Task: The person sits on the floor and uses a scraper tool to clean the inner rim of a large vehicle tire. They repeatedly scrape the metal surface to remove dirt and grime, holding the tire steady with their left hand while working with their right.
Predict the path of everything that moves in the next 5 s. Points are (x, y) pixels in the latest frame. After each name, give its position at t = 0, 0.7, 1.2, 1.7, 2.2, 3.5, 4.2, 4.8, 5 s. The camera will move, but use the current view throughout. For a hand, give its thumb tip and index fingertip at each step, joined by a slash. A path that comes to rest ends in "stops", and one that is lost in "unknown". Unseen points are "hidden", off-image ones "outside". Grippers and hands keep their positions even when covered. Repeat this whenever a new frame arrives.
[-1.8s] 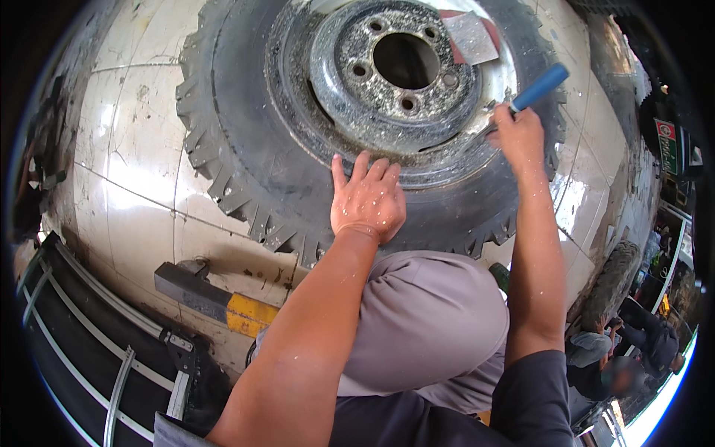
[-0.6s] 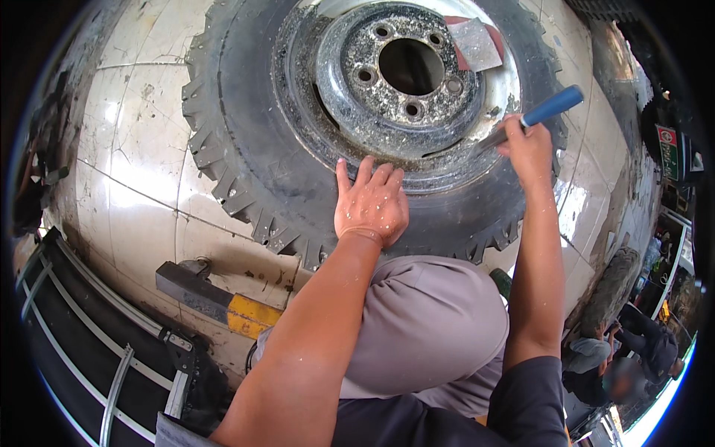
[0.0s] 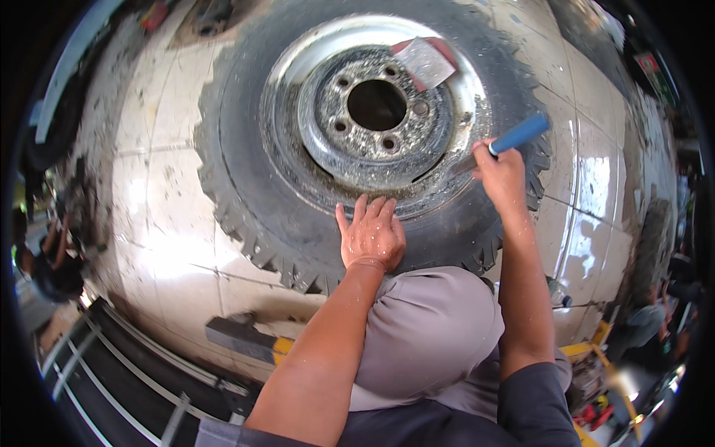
blue-handled metal scraper: (497, 146) (465, 223) (426, 224) (419, 216) (419, 217) (413, 227) (419, 215) (412, 218) (407, 224)
left hand: (392, 217)/(390, 199) (335, 199)/(335, 181) (323, 207)/(327, 187) (325, 215)/(328, 196) (329, 210)/(331, 189) (321, 220)/(327, 198) stops
right hand: (478, 143)/(478, 145) (462, 232)/(458, 204) (423, 223)/(422, 201) (418, 213)/(421, 196) (415, 210)/(420, 189) (421, 198)/(411, 200) (422, 187)/(413, 189) (418, 194)/(408, 196) (417, 198)/(409, 201)

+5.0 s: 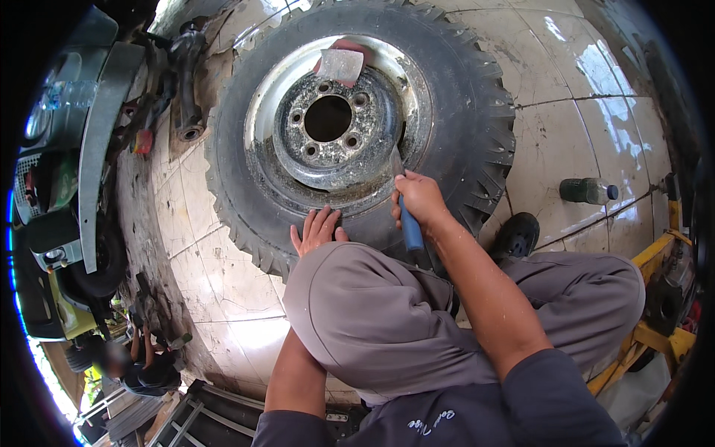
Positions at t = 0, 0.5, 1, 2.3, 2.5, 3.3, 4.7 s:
blue-handled metal scraper: (404, 200) (406, 196) (414, 191) (423, 179) (418, 194) (419, 191) (420, 185)
right hand: (399, 173)/(395, 180) (399, 173)/(394, 179) (402, 169)/(400, 176) (409, 160)/(405, 161) (405, 168)/(402, 169) (408, 163)/(405, 168) (405, 162)/(403, 163)

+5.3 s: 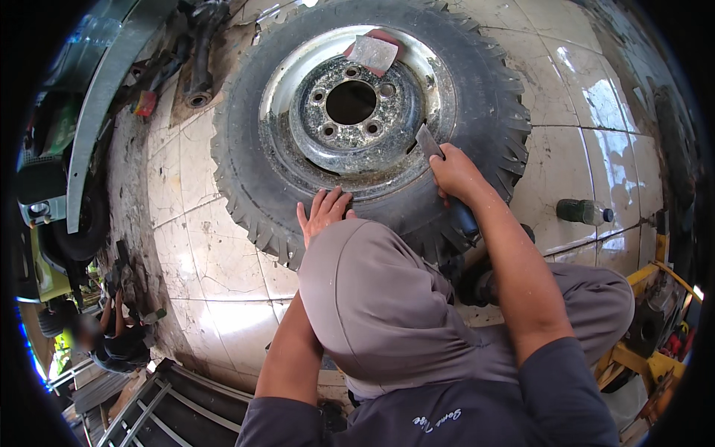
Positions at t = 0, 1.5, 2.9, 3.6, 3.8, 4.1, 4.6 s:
blue-handled metal scraper: (448, 181) (446, 174) (449, 184) (412, 203) (410, 191) (419, 183) (418, 179)
left hand: (349, 214)/(345, 196) (349, 218)/(347, 198) (349, 216)/(345, 197) (339, 216)/(338, 195) (334, 217)/(335, 196) (332, 219)/(332, 199) (332, 222)/(331, 201)
right hand: (432, 157)/(433, 159) (430, 152)/(434, 153) (429, 159)/(432, 159) (404, 172)/(406, 173) (411, 160)/(408, 166) (415, 155)/(412, 159) (415, 147)/(412, 155)

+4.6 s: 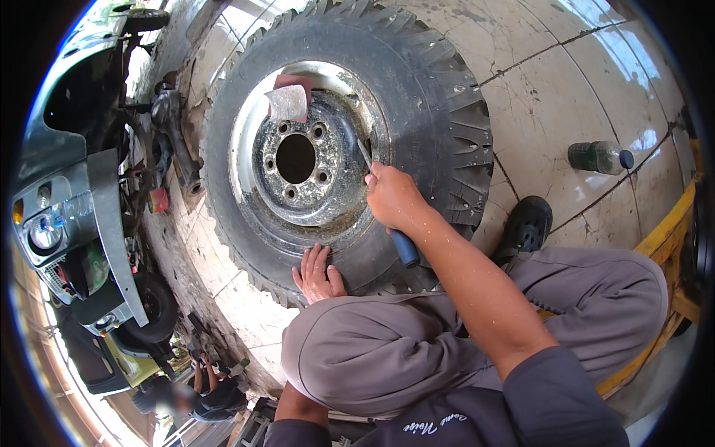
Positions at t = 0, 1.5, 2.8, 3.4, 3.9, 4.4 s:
blue-handled metal scraper: (387, 206) (398, 193) (398, 192) (400, 201) (387, 217) (380, 224)

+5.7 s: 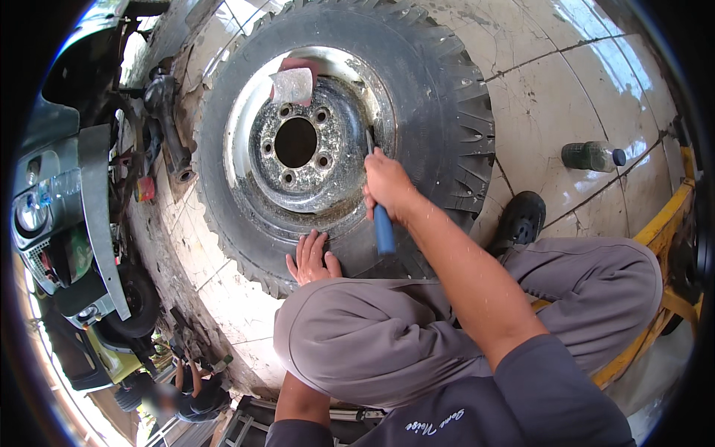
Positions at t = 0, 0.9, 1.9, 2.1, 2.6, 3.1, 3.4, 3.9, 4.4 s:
blue-handled metal scraper: (378, 194) (373, 197) (364, 215) (360, 213) (375, 209) (431, 131) (420, 125) (423, 126) (426, 134)
right hand: (370, 162)/(363, 167) (367, 164)/(364, 165) (361, 182)/(362, 175) (362, 174)/(353, 185) (365, 173)/(361, 176) (408, 138)/(400, 135) (404, 137)/(404, 139) (412, 140)/(405, 139) (410, 142)/(404, 142)

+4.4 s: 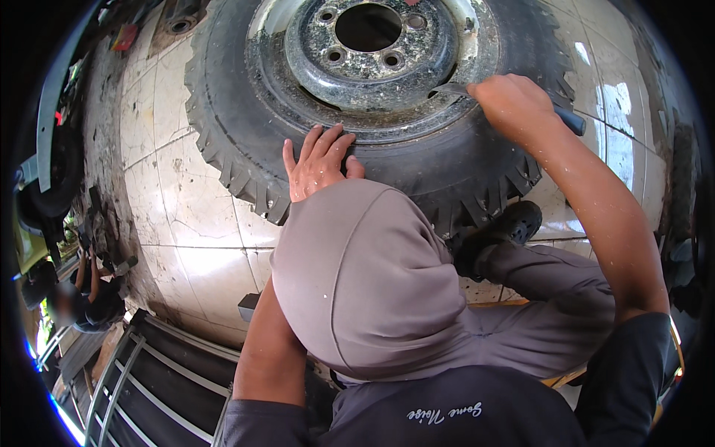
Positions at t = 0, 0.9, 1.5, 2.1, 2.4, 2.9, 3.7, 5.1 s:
blue-handled metal scraper: (511, 105) (509, 105) (513, 102) (511, 101) (530, 128) (508, 142) (492, 117) (482, 41)
left hand: (347, 161)/(347, 137) (349, 161)/(349, 137) (347, 161)/(347, 137) (346, 162)/(346, 138) (350, 157)/(348, 136) (357, 148)/(351, 125) (367, 158)/(362, 135) (381, 155)/(374, 132)
right hand: (493, 101)/(481, 97) (488, 101)/(476, 95) (492, 101)/(484, 96) (494, 101)/(482, 92) (508, 110)/(514, 96) (500, 124)/(496, 109) (491, 98)/(487, 85) (475, 26)/(468, 11)

